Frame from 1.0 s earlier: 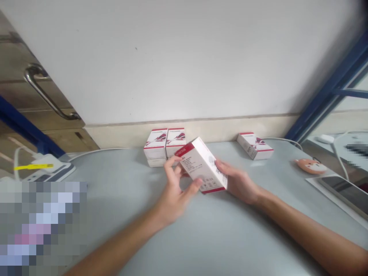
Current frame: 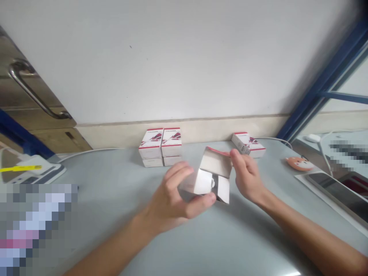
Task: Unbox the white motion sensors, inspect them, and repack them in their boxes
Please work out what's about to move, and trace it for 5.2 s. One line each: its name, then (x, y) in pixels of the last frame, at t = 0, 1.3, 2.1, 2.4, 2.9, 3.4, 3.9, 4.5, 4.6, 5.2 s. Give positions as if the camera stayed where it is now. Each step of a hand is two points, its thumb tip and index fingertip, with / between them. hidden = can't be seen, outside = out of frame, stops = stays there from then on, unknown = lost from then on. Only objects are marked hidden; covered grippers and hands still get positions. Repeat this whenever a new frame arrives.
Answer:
white and red sensor box: (207, 181) (197, 178) (193, 175) (187, 170) (190, 167) (191, 167) (188, 165) (190, 165) (191, 168) (197, 175)
white mounting bracket plate: hidden (197, 180) (205, 173) (215, 153) (213, 169) stops
small white swivel joint: hidden hidden hidden hidden hidden (206, 167) (220, 151) (218, 159) stops
right hand: (230, 149)/(232, 170) (217, 188)/(212, 176) (206, 179)/(210, 171) (216, 155)/(219, 155) (221, 162)/(214, 157) (214, 167)/(206, 166) (218, 154)/(220, 153) (222, 150)/(218, 152) (216, 157)/(210, 158) (206, 163)/(203, 168)

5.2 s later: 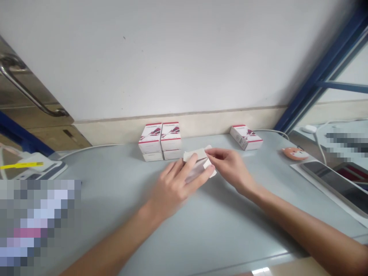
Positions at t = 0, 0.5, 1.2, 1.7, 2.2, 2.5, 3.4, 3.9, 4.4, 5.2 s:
white and red sensor box: (195, 166) (196, 163) (194, 144) (204, 142) (205, 143) (208, 143) (204, 145) stops
white motion sensor: hidden (210, 153) (247, 123) (247, 128) (242, 131) (239, 133) (199, 169) (202, 170) (208, 169) (210, 178)
clear plastic bag: hidden (211, 151) (247, 123) (244, 129) (240, 132) (236, 134) (199, 167) (203, 168) (210, 165) (239, 146)
left hand: (190, 174)/(211, 168) (188, 173)/(209, 163) (190, 149)/(191, 132) (200, 138)/(203, 129) (200, 137)/(204, 132) (203, 137)/(209, 132) (193, 161)/(202, 162) (193, 158)/(204, 163) (196, 160)/(205, 165) (209, 184)/(213, 172)
right hand: (204, 155)/(201, 160) (212, 144)/(213, 148) (262, 117)/(259, 121) (260, 124)/(259, 126) (260, 124)/(259, 125) (257, 124)/(256, 126) (210, 148)/(209, 151) (220, 152)/(211, 153) (231, 148)/(218, 151) (282, 117)/(276, 115)

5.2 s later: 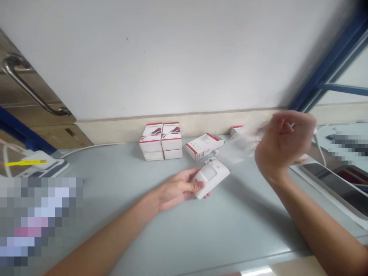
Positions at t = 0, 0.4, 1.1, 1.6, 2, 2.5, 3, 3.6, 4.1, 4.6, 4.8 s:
white motion sensor: (209, 178) (204, 179) (197, 171) (199, 176) (200, 182) (203, 183) (202, 184) (197, 177) (192, 173) (190, 171) (189, 171)
clear plastic bag: (239, 147) (213, 139) (196, 137) (196, 137) (196, 137) (196, 137) (196, 137) (196, 137) (196, 137) (192, 137) (190, 140)
left hand: (208, 184)/(213, 172) (207, 190)/(207, 166) (191, 162)/(202, 159) (192, 169)/(204, 161) (195, 172)/(207, 174) (198, 174)/(212, 176) (197, 175)/(210, 176) (192, 168)/(202, 168) (185, 164)/(195, 161) (184, 164)/(192, 161) (183, 165)/(192, 162)
right hand: (281, 119)/(275, 117) (237, 123)/(234, 122) (209, 145)/(205, 157) (215, 134)/(210, 145) (254, 109)/(250, 122) (266, 105)/(262, 118) (258, 114)/(260, 119) (228, 131)/(229, 136) (204, 152)/(204, 158) (191, 138)/(188, 131) (194, 135)/(190, 133)

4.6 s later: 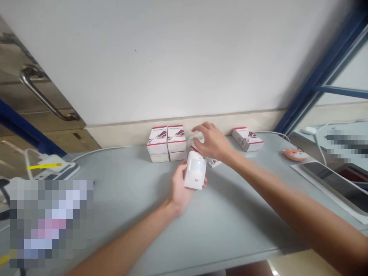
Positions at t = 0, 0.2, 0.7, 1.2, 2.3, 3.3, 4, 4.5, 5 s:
white motion sensor: (195, 170) (195, 170) (195, 169) (198, 171) (199, 170) (190, 163) (193, 167) (189, 163) (195, 161)
clear plastic bag: (196, 139) (194, 141) (209, 138) (208, 140) (203, 146) (197, 145) (202, 142) (193, 142) (193, 140)
left hand: (190, 164)/(198, 162) (190, 165)/(197, 162) (189, 165)/(196, 161) (193, 165)/(198, 162) (193, 163)/(199, 151) (184, 158)/(190, 149) (190, 162)/(193, 151) (185, 155)/(186, 152) (189, 157)/(190, 150)
right hand: (196, 139)/(193, 133) (197, 136)/(194, 134) (212, 147)/(208, 137) (212, 141)/(209, 143) (205, 153)/(201, 140) (205, 151)/(199, 149) (202, 156)/(197, 156) (199, 156)/(196, 159) (199, 151)/(203, 155)

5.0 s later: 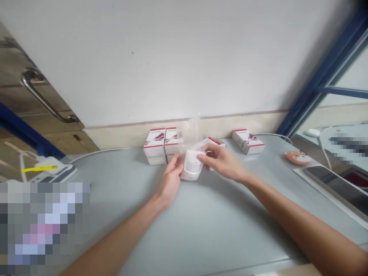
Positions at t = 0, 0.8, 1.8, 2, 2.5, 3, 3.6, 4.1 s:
white motion sensor: (192, 165) (197, 163) (190, 162) (184, 157) (179, 153) (178, 153) (188, 153) (194, 156)
clear plastic bag: (190, 143) (197, 161) (190, 162) (186, 158) (182, 154) (182, 153) (188, 153) (194, 156)
left hand: (186, 160)/(188, 153) (191, 166)/(195, 157) (197, 166)/(191, 159) (185, 154)/(187, 151) (180, 151)/(181, 144) (181, 152)/(180, 143) (189, 160)/(175, 141) (193, 166)/(182, 152)
right hand: (195, 155)/(200, 158) (201, 169)/(207, 163) (197, 180)/(194, 165) (197, 172)/(192, 160) (196, 161)/(195, 160) (201, 149)/(194, 154) (204, 149)/(207, 151) (208, 149)/(210, 147)

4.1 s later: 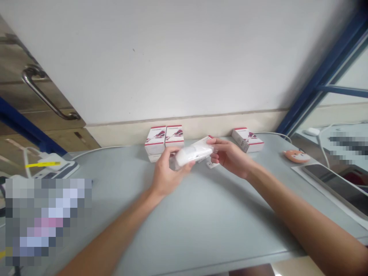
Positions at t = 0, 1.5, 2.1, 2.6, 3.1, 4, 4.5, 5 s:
white and red sensor box: (206, 143) (206, 143) (206, 143) (206, 143) (216, 143) (185, 165) (180, 162) (181, 163)
white motion sensor: (194, 153) (190, 153) (189, 162) (206, 132) (231, 128) (199, 142) stops
clear plastic bag: (194, 153) (190, 153) (189, 162) (206, 132) (231, 127) (199, 141) stops
left hand: (193, 163)/(183, 150) (179, 145)/(190, 155) (179, 148)/(187, 157) (193, 154)/(194, 152) (222, 147)/(217, 133) (194, 169)/(194, 149) (191, 166)/(188, 145) (193, 167)/(188, 144)
right hand: (208, 146)/(210, 145) (206, 147)/(203, 138) (202, 167)/(190, 149) (210, 138)/(207, 125) (231, 128)/(233, 120) (201, 159)/(207, 148) (200, 157)/(203, 153) (199, 156)/(207, 128)

